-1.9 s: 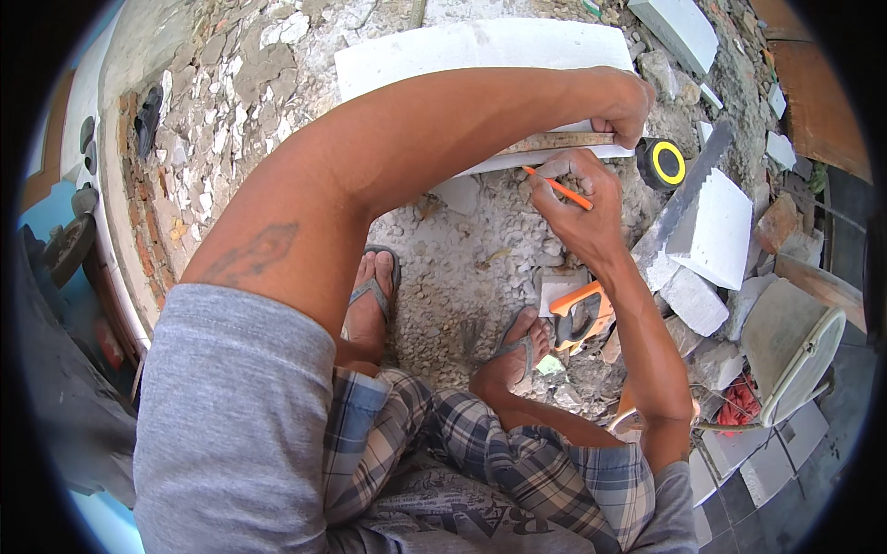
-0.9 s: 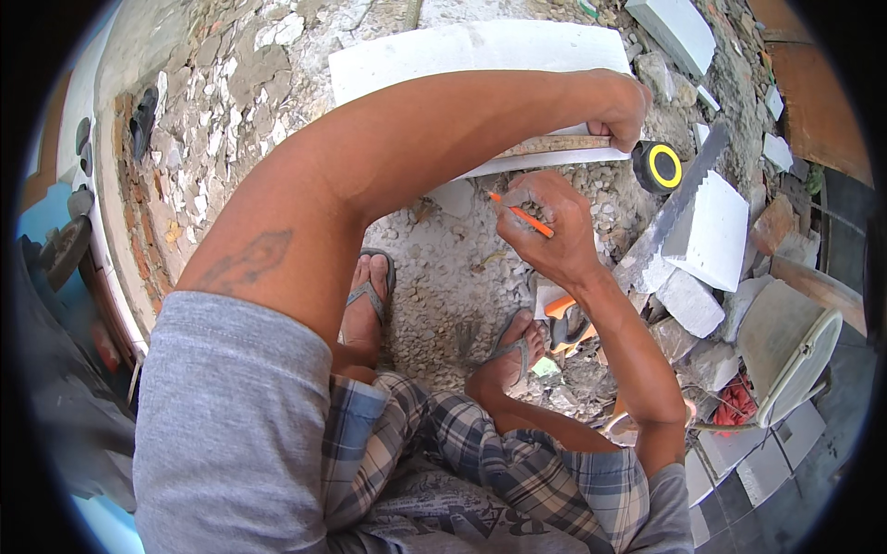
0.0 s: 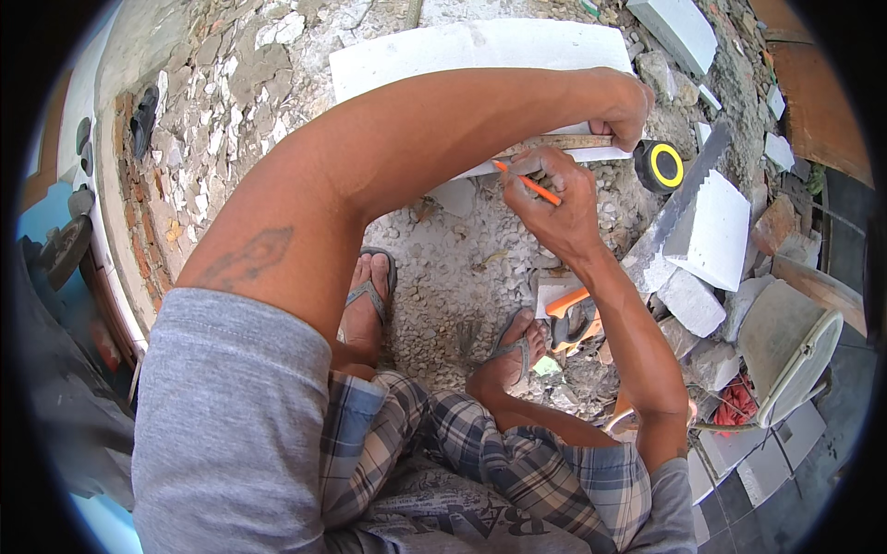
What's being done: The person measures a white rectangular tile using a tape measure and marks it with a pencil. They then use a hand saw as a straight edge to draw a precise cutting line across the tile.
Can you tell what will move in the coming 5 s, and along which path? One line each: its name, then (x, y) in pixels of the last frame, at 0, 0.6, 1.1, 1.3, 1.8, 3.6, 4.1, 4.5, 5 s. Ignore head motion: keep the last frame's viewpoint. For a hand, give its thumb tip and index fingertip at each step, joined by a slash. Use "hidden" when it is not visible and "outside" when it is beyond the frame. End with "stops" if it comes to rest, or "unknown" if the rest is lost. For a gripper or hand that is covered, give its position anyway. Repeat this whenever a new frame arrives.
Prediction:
orange pencil: (529, 184) (527, 179) (554, 236) (551, 232) (531, 196) (665, 160) (649, 122) (645, 56) (637, 48)
black and yellow tape measure: (658, 166) (659, 165) (655, 166) (654, 164) (652, 163) (645, 162) (635, 152) (638, 84) (625, 54)
left hand: (620, 149)/(611, 136) (621, 151)/(611, 134) (613, 149)/(609, 133) (611, 146)/(603, 132) (613, 145)/(601, 132) (610, 150)/(601, 134) (554, 109)/(563, 89) (295, 66)/(300, 75) (331, 67)/(333, 66)
right hand: (513, 182)/(519, 172) (512, 182)/(517, 172) (537, 231)/(541, 220) (539, 230)/(547, 223) (521, 195)/(527, 174) (641, 162)/(661, 143) (633, 148)/(639, 135) (633, 82)/(639, 72) (614, 55)/(626, 40)

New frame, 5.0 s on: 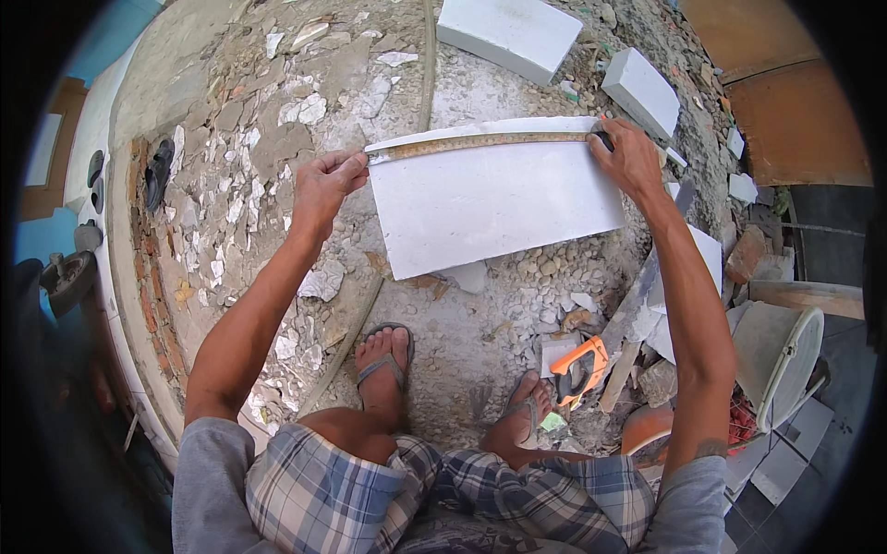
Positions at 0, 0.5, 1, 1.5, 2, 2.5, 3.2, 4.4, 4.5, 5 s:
orange pencil: (614, 132) (608, 126) (602, 120) (632, 121) (629, 120) (630, 122) (613, 129) hidden hidden hidden
black and yellow tape measure: (604, 141) (600, 141) (600, 146) (630, 140) (628, 141) (628, 140) (619, 150) (636, 163) (648, 170) (619, 158)
right hand: (595, 141)/(604, 124) (591, 142)/(600, 127) (589, 143)/(600, 131) (619, 138)/(630, 127) (618, 137)/(625, 128) (618, 138)/(627, 130) (618, 155)/(612, 139) (632, 141)/(630, 131) (634, 148)/(631, 141) (618, 150)/(617, 139)

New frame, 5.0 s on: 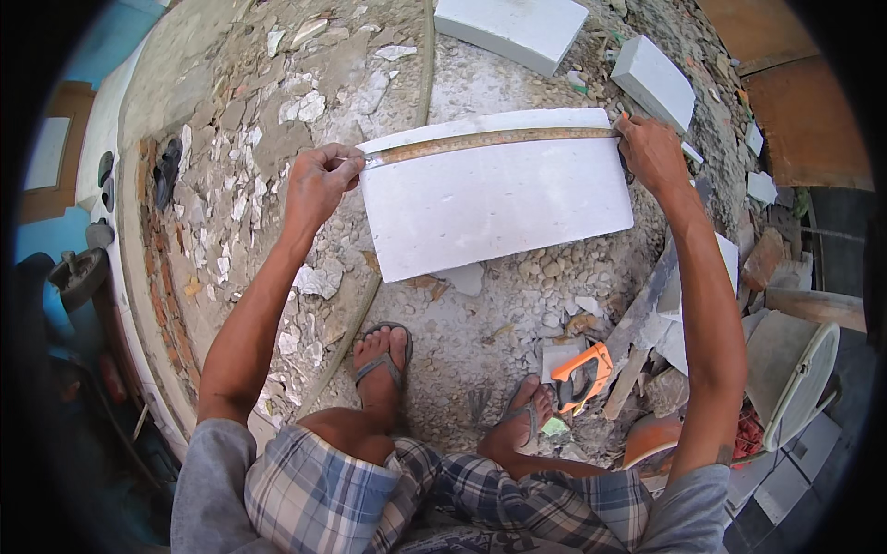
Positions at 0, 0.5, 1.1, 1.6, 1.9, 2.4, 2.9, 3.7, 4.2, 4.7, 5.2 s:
orange pencil: hidden (645, 120) (641, 114) (631, 121) (589, 132) (517, 161) (514, 163) (512, 163) (511, 162) (512, 161) (656, 161)
black and yellow tape measure: (626, 152) (631, 148) (638, 171) (626, 152) (570, 140) (619, 154) (618, 152) (620, 153) (620, 152) (621, 154) (632, 160)
left hand: (358, 159)/(361, 161) (353, 152)/(351, 154) (359, 163)/(359, 168) (360, 167)/(361, 169) (358, 168)/(358, 171) (361, 174)/(362, 176) stops
right hand: (627, 144)/(626, 132) (637, 147)/(637, 126) (626, 136)/(638, 132) (609, 153)/(624, 137) (573, 123)/(561, 129) (495, 160)/(497, 164) (492, 164)/(502, 170) (491, 166)/(499, 170) (492, 166)/(501, 169) (492, 165)/(501, 169) (631, 147)/(648, 137)

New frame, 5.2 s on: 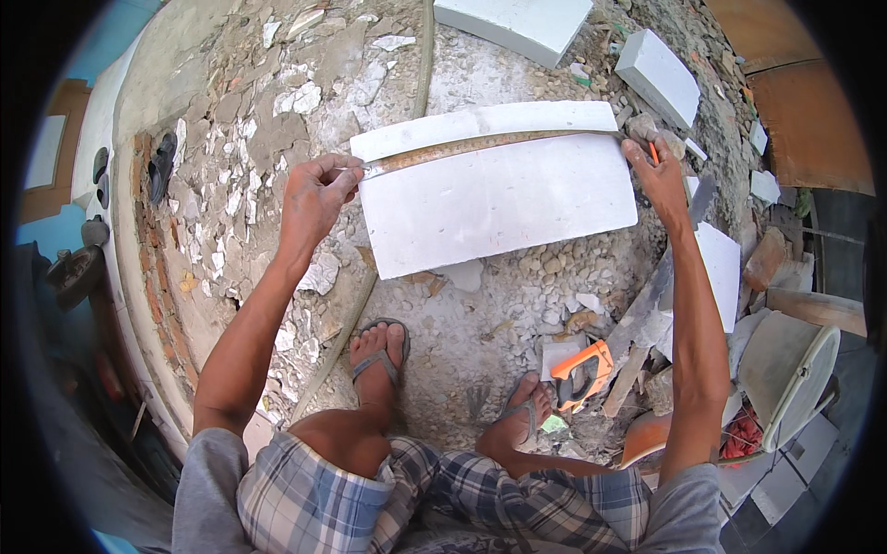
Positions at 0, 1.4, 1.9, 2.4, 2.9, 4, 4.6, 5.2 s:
orange pencil: (654, 154) hidden (555, 194) (514, 194) (512, 191) (513, 195) (545, 188) (543, 189)
black and yellow tape measure: (631, 152) (642, 174) (635, 179) stops
left hand: (356, 170)/(357, 168) (356, 196)/(359, 200) stops
right hand: (629, 139)/(646, 129) (640, 196)/(641, 159) (535, 178)/(525, 189) (495, 199)/(502, 196) (490, 193)/(502, 200) (494, 191)/(506, 197) (524, 189)/(531, 193) (522, 191)/(528, 197)

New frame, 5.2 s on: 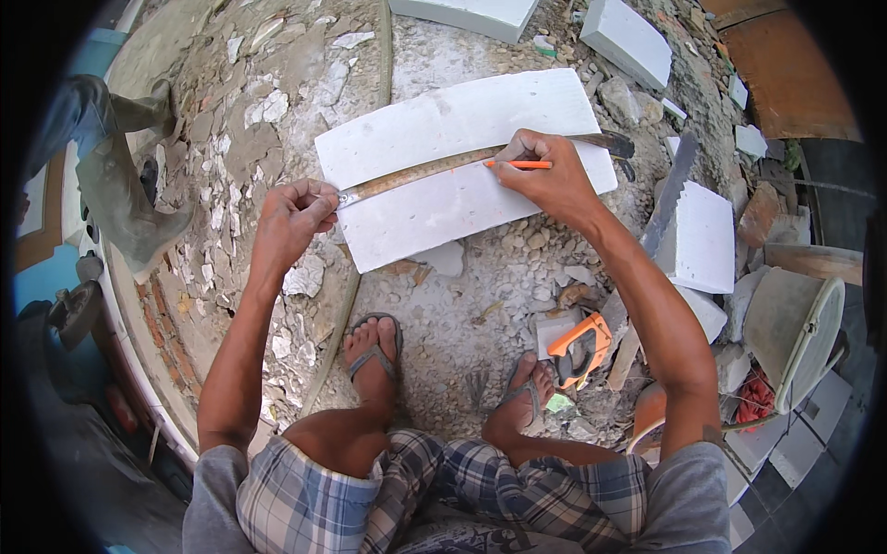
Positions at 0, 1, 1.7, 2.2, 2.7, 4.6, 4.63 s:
orange pencil: (520, 163) (643, 154) hidden hidden (646, 119) (505, 123) (503, 126)
black and yellow tape measure: (619, 145) (626, 151) (615, 112) stops
left hand: (331, 197)/(334, 200) (331, 200)/(333, 202) (320, 158)/(322, 159) (322, 160)/(323, 163) stops
right hand: (498, 168)/(506, 174) (622, 167)/(628, 131) (620, 98)/(613, 115) (619, 90)/(613, 102) (618, 101)/(618, 108) (486, 129)/(487, 132) (490, 125)/(490, 128)

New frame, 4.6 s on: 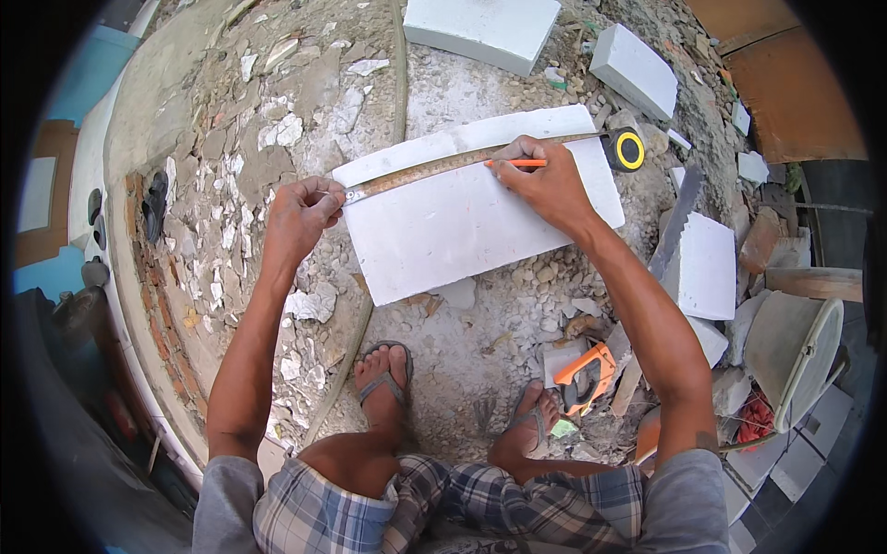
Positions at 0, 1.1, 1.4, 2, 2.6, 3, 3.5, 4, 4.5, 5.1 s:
orange pencil: (517, 163) hidden hidden hidden (647, 340) (527, 196) (507, 202) (504, 199) (505, 201) (486, 217)
black and yellow tape measure: (624, 150) (559, 364) (555, 383) (550, 393) (553, 391) (571, 389) (562, 391) stops
left hand: (338, 193)/(340, 197) (469, 99)/(470, 88) (482, 124)/(484, 116) (531, 339)/(528, 348) (564, 352)/(571, 372) (567, 357)/(564, 373) (567, 353)/(555, 371) (568, 356)/(553, 372) (566, 354)/(552, 370) (568, 358)/(566, 378)
right hand: (505, 163)/(504, 164) (566, 332)/(561, 344) (561, 353)/(555, 363) (555, 363)/(549, 372) (614, 311)/(602, 309) (510, 175)/(511, 178) (493, 186)/(498, 192) (491, 185)/(496, 192) (492, 186)/(496, 192) (473, 201)/(478, 209)

